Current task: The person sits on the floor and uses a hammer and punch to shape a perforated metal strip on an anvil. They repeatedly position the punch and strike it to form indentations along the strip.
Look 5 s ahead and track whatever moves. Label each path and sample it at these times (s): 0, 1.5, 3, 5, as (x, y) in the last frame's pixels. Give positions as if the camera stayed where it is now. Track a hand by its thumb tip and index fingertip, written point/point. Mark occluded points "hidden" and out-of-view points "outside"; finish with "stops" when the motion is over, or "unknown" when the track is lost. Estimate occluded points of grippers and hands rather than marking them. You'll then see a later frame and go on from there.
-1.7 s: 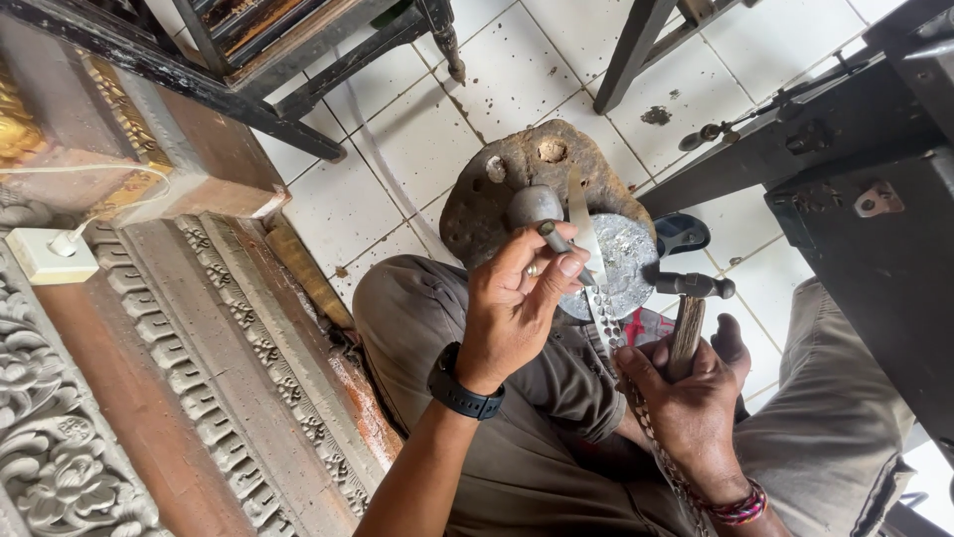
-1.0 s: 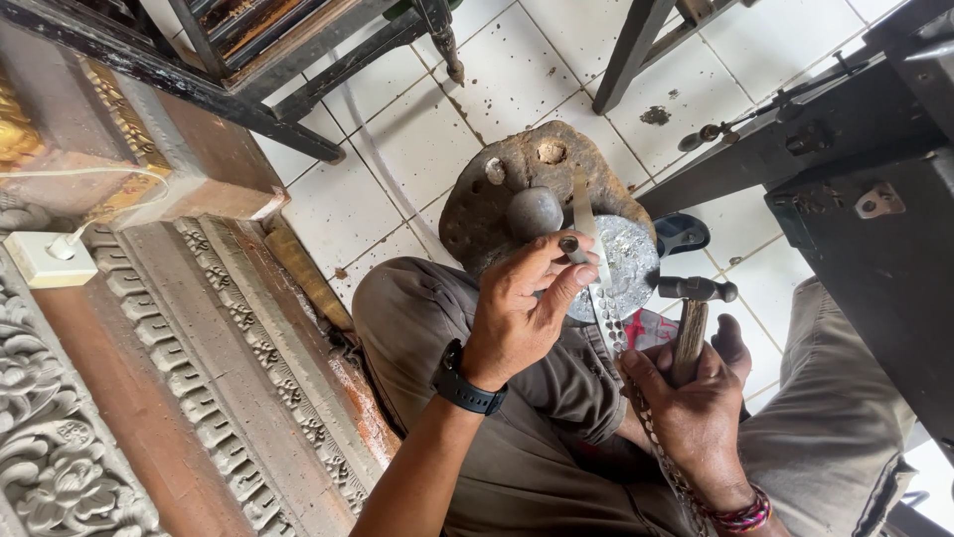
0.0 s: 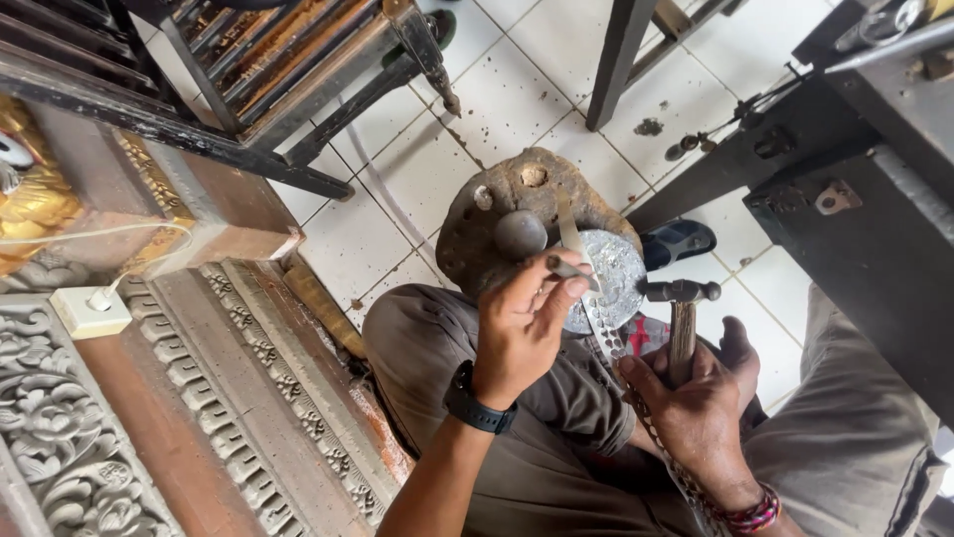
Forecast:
ball-peen hammer with wooden handle: (683, 331) (687, 340) (690, 341) (729, 373)
steel punch: (572, 273) (601, 299) (610, 311) (613, 313)
long perforated metal strip: (614, 355) (629, 364) (648, 378) (639, 398)
left hand: (575, 285)/(581, 263) (607, 309)/(606, 290) (611, 313)/(614, 305) (616, 322)/(615, 311)
right hand: (627, 361)/(729, 324) (634, 371)/(671, 388) (660, 371)/(665, 367) (730, 410)/(755, 365)

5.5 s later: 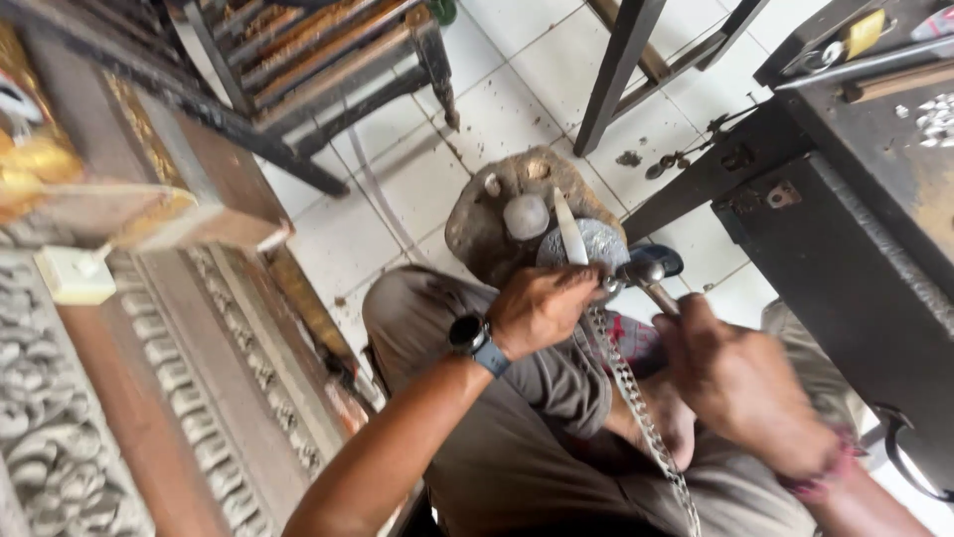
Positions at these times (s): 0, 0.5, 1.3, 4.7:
ball-peen hammer with wooden handle: (742, 331) (794, 319) (651, 304) (677, 373)

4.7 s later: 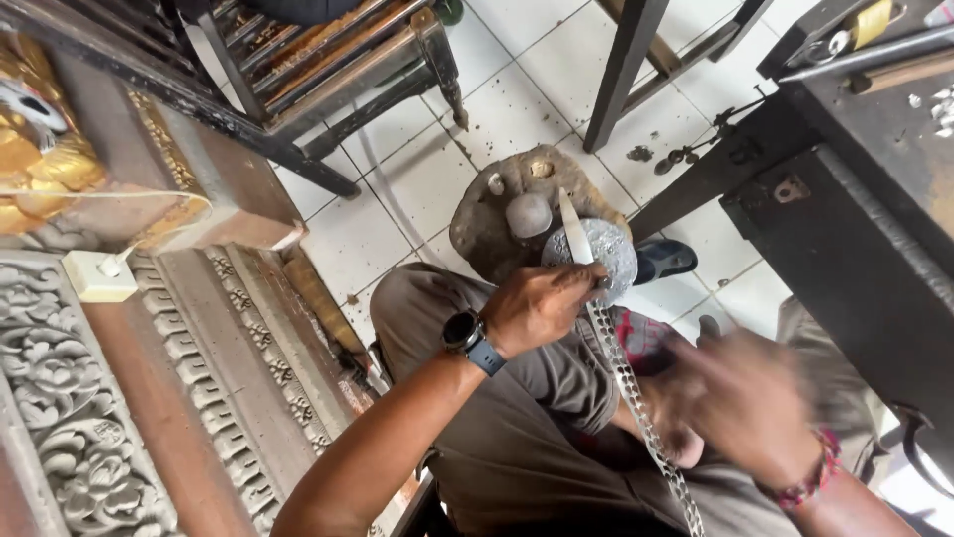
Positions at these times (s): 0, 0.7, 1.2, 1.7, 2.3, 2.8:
ball-peen hammer with wooden handle: (689, 358) (664, 283) stops
steel punch: (599, 282) (591, 262) (602, 264) (603, 264) (604, 261) (602, 269)
left hand: (594, 292)/(597, 279) (600, 275)/(603, 264) (609, 268)/(609, 259) (613, 272)/(616, 258) (611, 269)/(614, 258) (608, 275)/(603, 272)
right hand: (757, 343)/(788, 370) (610, 308)/(633, 316) (610, 304)/(638, 312) (611, 308)/(638, 315) (611, 308)/(637, 314) (617, 304)/(650, 316)

